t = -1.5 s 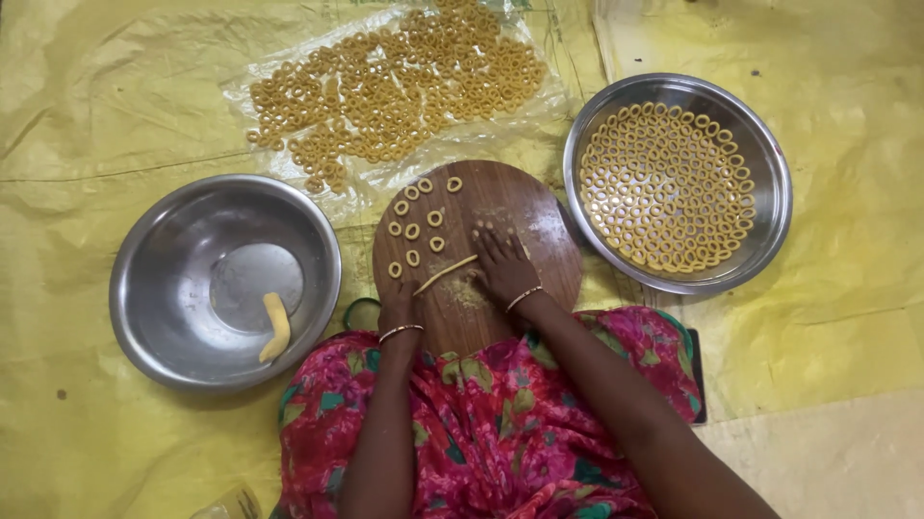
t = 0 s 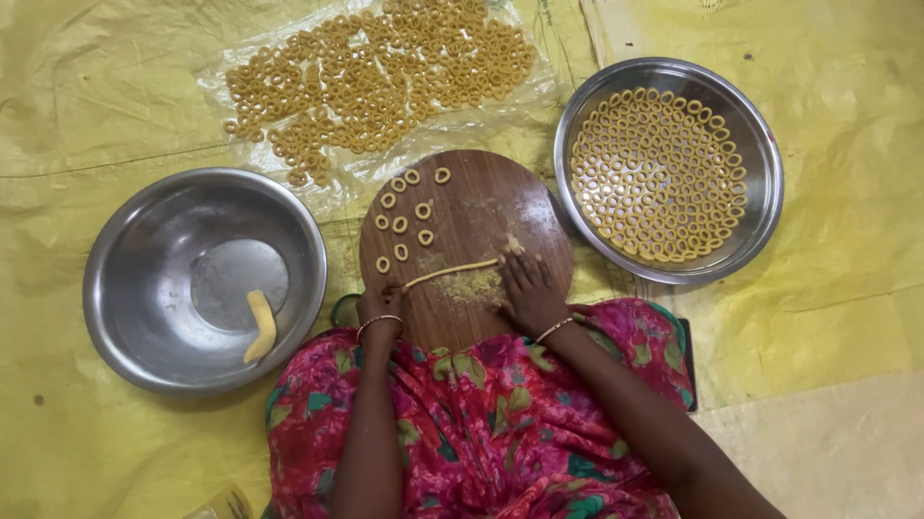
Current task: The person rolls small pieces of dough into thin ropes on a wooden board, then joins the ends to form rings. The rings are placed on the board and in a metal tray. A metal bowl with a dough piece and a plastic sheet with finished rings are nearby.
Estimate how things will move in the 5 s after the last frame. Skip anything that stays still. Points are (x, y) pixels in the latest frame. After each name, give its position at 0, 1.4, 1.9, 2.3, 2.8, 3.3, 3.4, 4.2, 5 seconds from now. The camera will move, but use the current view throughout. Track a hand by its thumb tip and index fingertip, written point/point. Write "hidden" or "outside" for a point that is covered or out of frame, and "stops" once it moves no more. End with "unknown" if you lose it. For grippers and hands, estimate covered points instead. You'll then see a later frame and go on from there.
left hand: (404, 289)/(396, 285) (404, 292)/(397, 287) (399, 292)/(394, 284) (385, 294)/(380, 284) (372, 298)/(369, 289) stops
right hand: (496, 299)/(502, 256) (500, 271)/(511, 229) (525, 248)/(518, 225) (522, 246)/(516, 232) (487, 296)/(483, 260) (472, 296)/(478, 252) (477, 304)/(484, 259) (475, 263)/(480, 224) (483, 249)/(492, 212)

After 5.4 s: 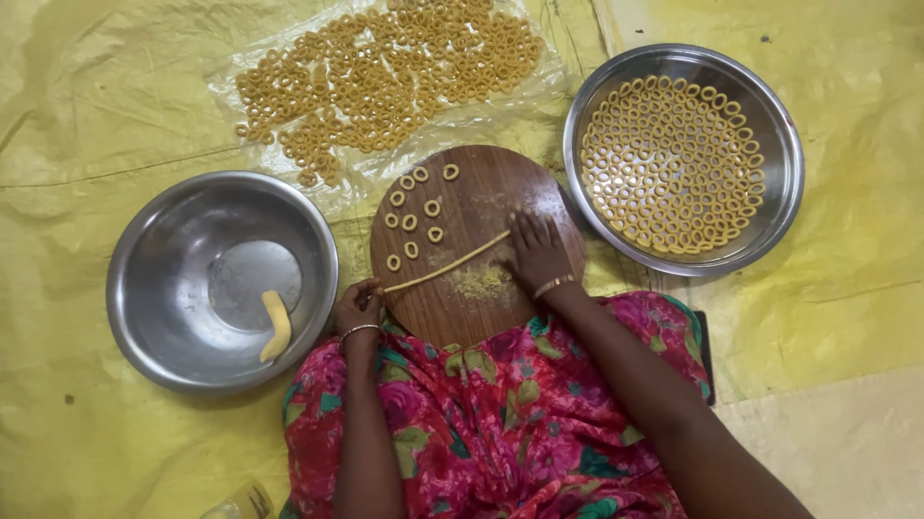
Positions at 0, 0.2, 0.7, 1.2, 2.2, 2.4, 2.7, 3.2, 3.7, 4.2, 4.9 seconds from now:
right hand: (501, 257)/(513, 216) (493, 235)/(504, 195) (509, 253)/(520, 212) (530, 272)/(536, 234) (523, 225)/(537, 186) (541, 256)/(554, 215) (562, 239)/(560, 212) (549, 239)/(548, 228) (507, 271)/(507, 229) (521, 267)/(518, 234) (495, 295)/(491, 256)

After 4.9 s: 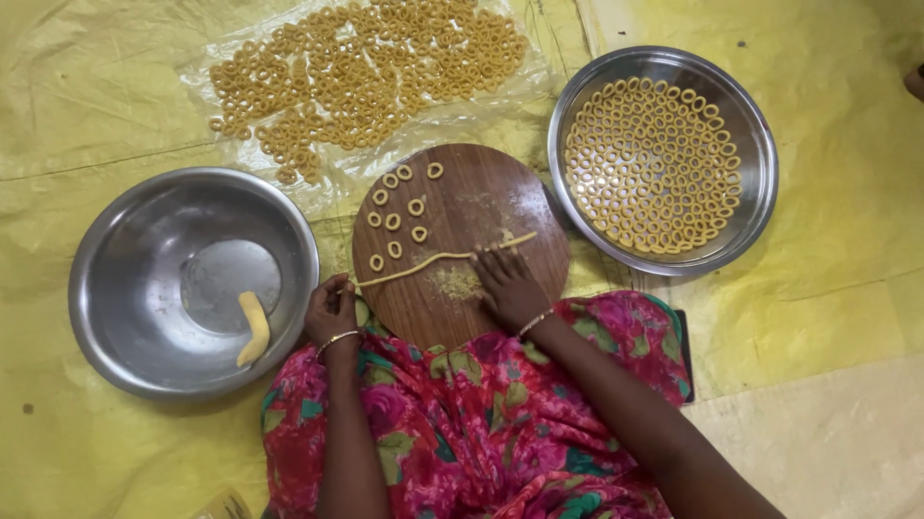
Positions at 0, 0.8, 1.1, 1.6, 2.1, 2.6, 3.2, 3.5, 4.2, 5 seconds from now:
thin dough rope: (446, 255) (447, 250) (448, 249) (444, 249) (447, 256) (428, 265) (423, 257) (427, 260) (431, 253) (435, 253)
left hand: (351, 285)/(343, 278) (349, 283)/(342, 275) (349, 283)/(342, 274) (348, 282)/(340, 273) (348, 278)/(339, 268) (326, 282)/(316, 274) stops
right hand: (479, 294)/(475, 255) (481, 268)/(492, 226) (484, 267)/(499, 225) (492, 248)/(508, 211) (541, 240)/(536, 230) (525, 243)/(519, 235) (487, 260)/(496, 220) (493, 261)/(509, 222) (499, 235)/(520, 196) (512, 245)/(538, 208)

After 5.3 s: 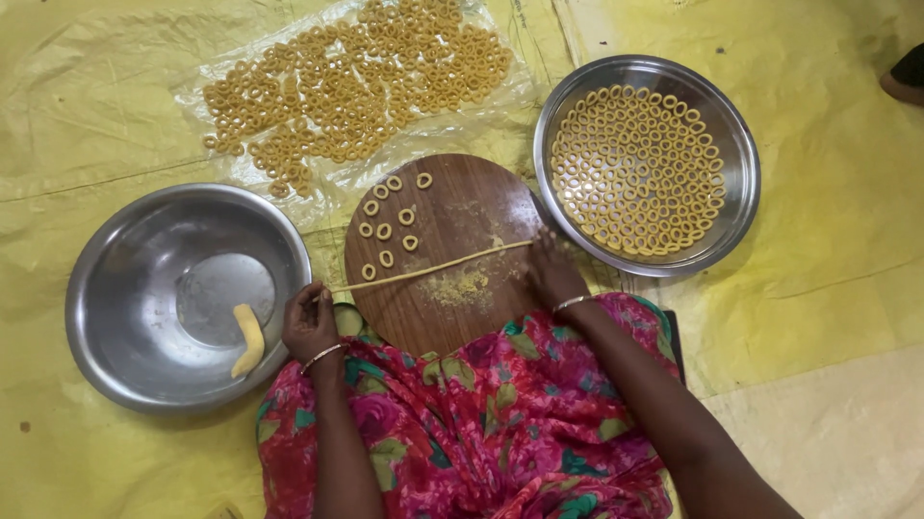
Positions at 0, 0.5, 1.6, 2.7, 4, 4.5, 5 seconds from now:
thin dough rope: (432, 268) (427, 264) (474, 239) (475, 236) (476, 234) (477, 230) (471, 234)
left hand: (326, 293)/(317, 285) (321, 296)/(311, 287) (426, 300)/(421, 278) (443, 286)/(442, 279) (435, 295)/(429, 286) (427, 283)/(425, 278) (431, 285)/(432, 281)
right hand: (527, 264)/(538, 235) (542, 217)/(531, 206) (457, 295)/(454, 278) (467, 300)/(470, 291) (457, 295)/(456, 284) (447, 292)/(448, 280) (456, 284)/(457, 269)

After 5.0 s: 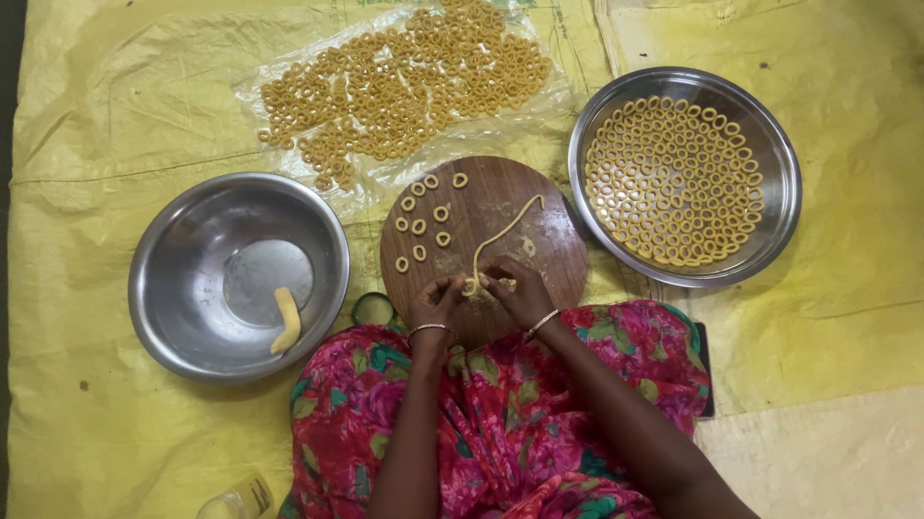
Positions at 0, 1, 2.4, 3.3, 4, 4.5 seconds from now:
thin dough rope: (501, 234) (496, 236) (519, 225) (518, 226) (518, 226) (520, 218)
small dough ring: hidden hidden hidden (464, 275) (468, 278) (441, 288)
left hand: (459, 281)/(460, 277) (460, 281)/(465, 282) (465, 282)/(458, 280) (457, 274)/(458, 269) (457, 277)/(459, 277) (433, 281)/(430, 281)
right hand: (483, 281)/(485, 267) (495, 289)/(494, 280) (475, 283)/(473, 273) (472, 281)/(476, 273) (474, 277)/(475, 267) (497, 252)/(497, 243)

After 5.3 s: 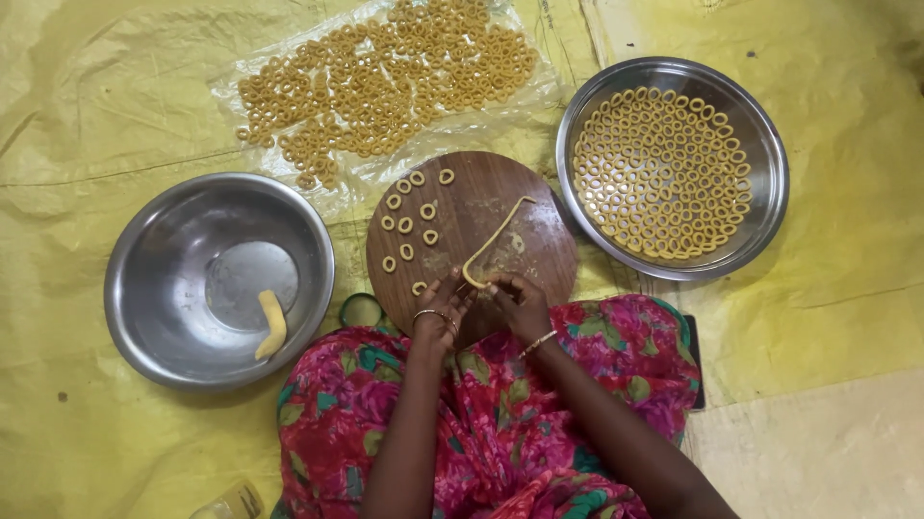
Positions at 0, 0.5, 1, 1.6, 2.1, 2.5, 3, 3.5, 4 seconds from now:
thin dough rope: (495, 235) (497, 236) (508, 229) (516, 231) stops
small dough ring: hidden hidden hidden (447, 269) (460, 274) stops
left hand: (455, 274)/(459, 273) (460, 269)/(462, 268) (465, 273)/(464, 272) (440, 267)/(438, 260) (449, 271)/(449, 268) (450, 269)/(453, 268) (462, 276)/(461, 274) (459, 279)/(453, 264) (461, 276)/(456, 271)
right hand: (491, 289)/(489, 280) (485, 274)/(484, 265) (481, 269)/(474, 258) (475, 277)/(472, 266) (469, 280)/(475, 273) (471, 276)/(477, 267) (472, 277)/(476, 268) (473, 277)/(476, 268) (488, 252)/(488, 239)

